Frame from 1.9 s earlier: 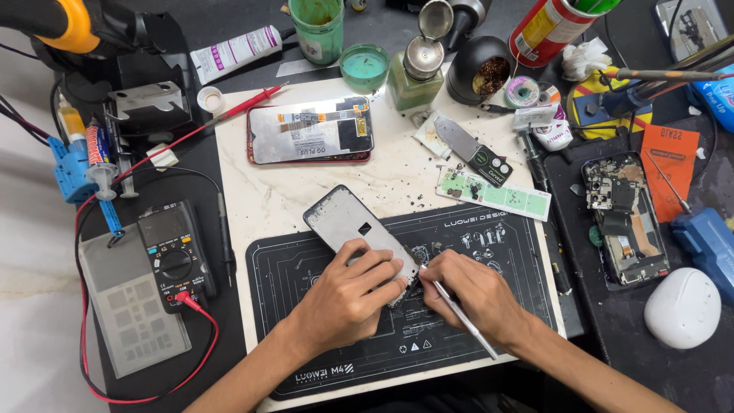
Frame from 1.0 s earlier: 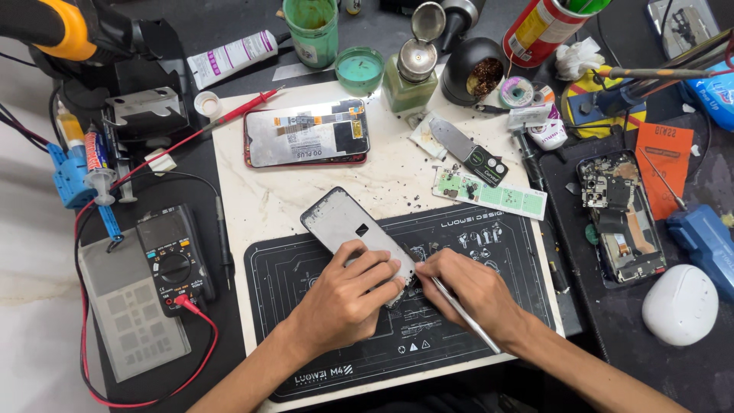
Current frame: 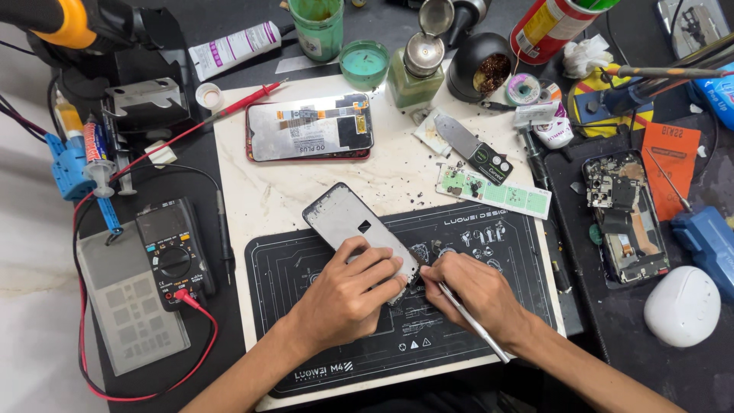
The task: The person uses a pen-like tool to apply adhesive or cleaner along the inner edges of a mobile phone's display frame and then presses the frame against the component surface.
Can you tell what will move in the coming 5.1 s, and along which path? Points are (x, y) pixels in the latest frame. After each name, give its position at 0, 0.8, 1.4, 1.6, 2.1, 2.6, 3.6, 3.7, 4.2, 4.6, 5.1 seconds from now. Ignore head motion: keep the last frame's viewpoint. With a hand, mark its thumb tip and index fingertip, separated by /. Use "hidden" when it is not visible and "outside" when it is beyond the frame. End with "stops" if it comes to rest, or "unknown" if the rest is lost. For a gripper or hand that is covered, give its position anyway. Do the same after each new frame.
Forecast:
gray phone display frame: (362, 242) (360, 236) (373, 279) (367, 280) (366, 280) (366, 278) (388, 258) (389, 257) (364, 239) (364, 244) (362, 246)
silver pen-like blade tool: (463, 312) (493, 292) (512, 313) (517, 312) (511, 312) (494, 314) (475, 286) (477, 283) (499, 280) (464, 297) (451, 292)
left hand: (381, 290)/(399, 281) (396, 294)/(407, 280) (410, 343)/(426, 332) (401, 331)/(425, 327) (407, 335)/(429, 325) (412, 327)/(430, 322) (410, 330)/(428, 310) (408, 329)/(428, 308) (391, 302)/(409, 280) (383, 292)/(399, 269) (374, 286)/(390, 261)
right hand: (426, 285)/(430, 273) (447, 262)/(444, 250) (459, 311)/(460, 312) (458, 307)/(453, 294) (457, 298)/(453, 279) (452, 289)/(444, 269) (439, 264)/(443, 255) (440, 263)/(442, 256) (452, 256)/(466, 254) (432, 280)/(436, 269) (418, 277)/(429, 268)

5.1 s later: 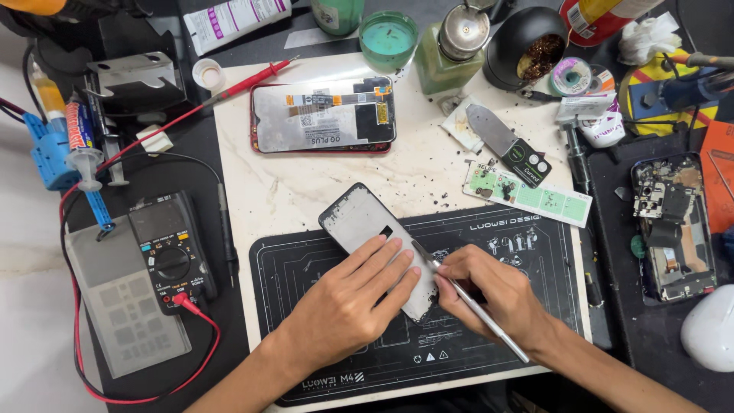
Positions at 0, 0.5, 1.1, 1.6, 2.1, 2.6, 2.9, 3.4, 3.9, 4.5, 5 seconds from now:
silver pen-like blade tool: (473, 303) (467, 300) (473, 304) (467, 299) (465, 293) (457, 290) (458, 293) (457, 289) (457, 293) (479, 311) (472, 306)
right hand: (437, 284)/(450, 276) (432, 281)/(443, 270) (435, 279)/(441, 269) (429, 275)/(434, 262) (430, 273)/(434, 260) (423, 269)/(429, 254) (423, 271)/(428, 257) (422, 269)/(427, 254) (419, 270)/(430, 258) (444, 294)/(453, 278) (440, 285)/(449, 276)

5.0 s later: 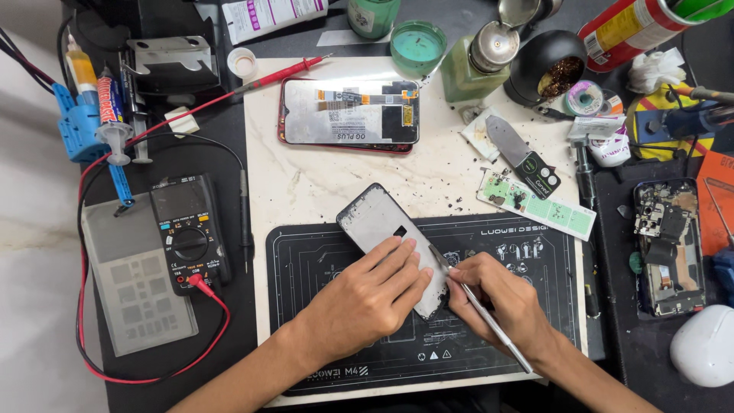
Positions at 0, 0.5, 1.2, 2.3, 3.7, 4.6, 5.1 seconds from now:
silver pen-like blade tool: (482, 310) (481, 312) (476, 304) (475, 302) (470, 295) (463, 281) (469, 285)
right hand: (451, 287)/(461, 279) (447, 285)/(455, 273) (444, 283)/(452, 271) (440, 281)/(446, 262) (432, 273)/(444, 260) (426, 259)/(436, 247) (429, 263)/(442, 249)

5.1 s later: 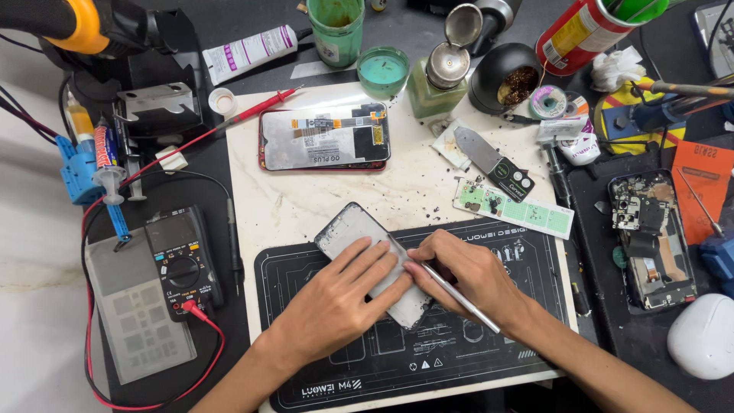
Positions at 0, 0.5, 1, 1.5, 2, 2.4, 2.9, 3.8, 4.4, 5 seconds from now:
gray phone display frame: (374, 265) (380, 263) (405, 295) stops
silver pen-like blade tool: (450, 288) (451, 292) (472, 324) (465, 322) (466, 321) (467, 322) (464, 316) (466, 311) (464, 317) (465, 320)
left hand: (382, 298)/(404, 270) (361, 282)/(387, 256) (392, 308)/(413, 291) stops
right hand: (410, 270)/(420, 256) (416, 274)/(425, 259) (438, 310)/(442, 295) (432, 305)/(439, 292) (434, 296)/(439, 283) stops

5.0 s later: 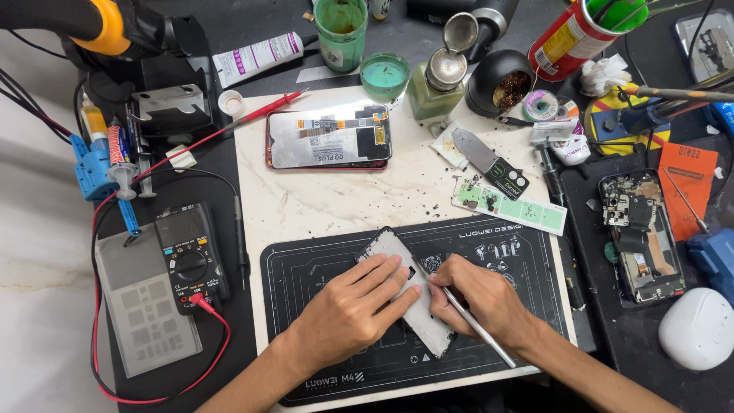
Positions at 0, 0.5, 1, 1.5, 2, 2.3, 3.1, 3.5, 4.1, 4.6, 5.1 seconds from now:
silver pen-like blade tool: (466, 315) (462, 309) (463, 308) (466, 313) (463, 312) (461, 308) (462, 307) (460, 307) (458, 307) (483, 313) (477, 306)
left hand: (396, 305)/(414, 287) (397, 304)/(415, 287) (395, 306)/(413, 287) (392, 307)/(413, 286) (395, 305)/(413, 288) (394, 306)/(413, 287) (394, 305)/(413, 285) (394, 305)/(413, 285) (394, 306)/(413, 287) (392, 304)/(411, 282) (396, 294)/(413, 272)
right hand: (432, 291)/(438, 279) (426, 288)/(434, 272) (429, 287)/(433, 273) (431, 292)/(437, 278) (429, 292)/(435, 276) (427, 285)/(431, 273) (427, 286)/(434, 274) (427, 289)/(434, 275) (426, 287)/(432, 276) (450, 293)/(456, 284) (445, 292)/(454, 282)

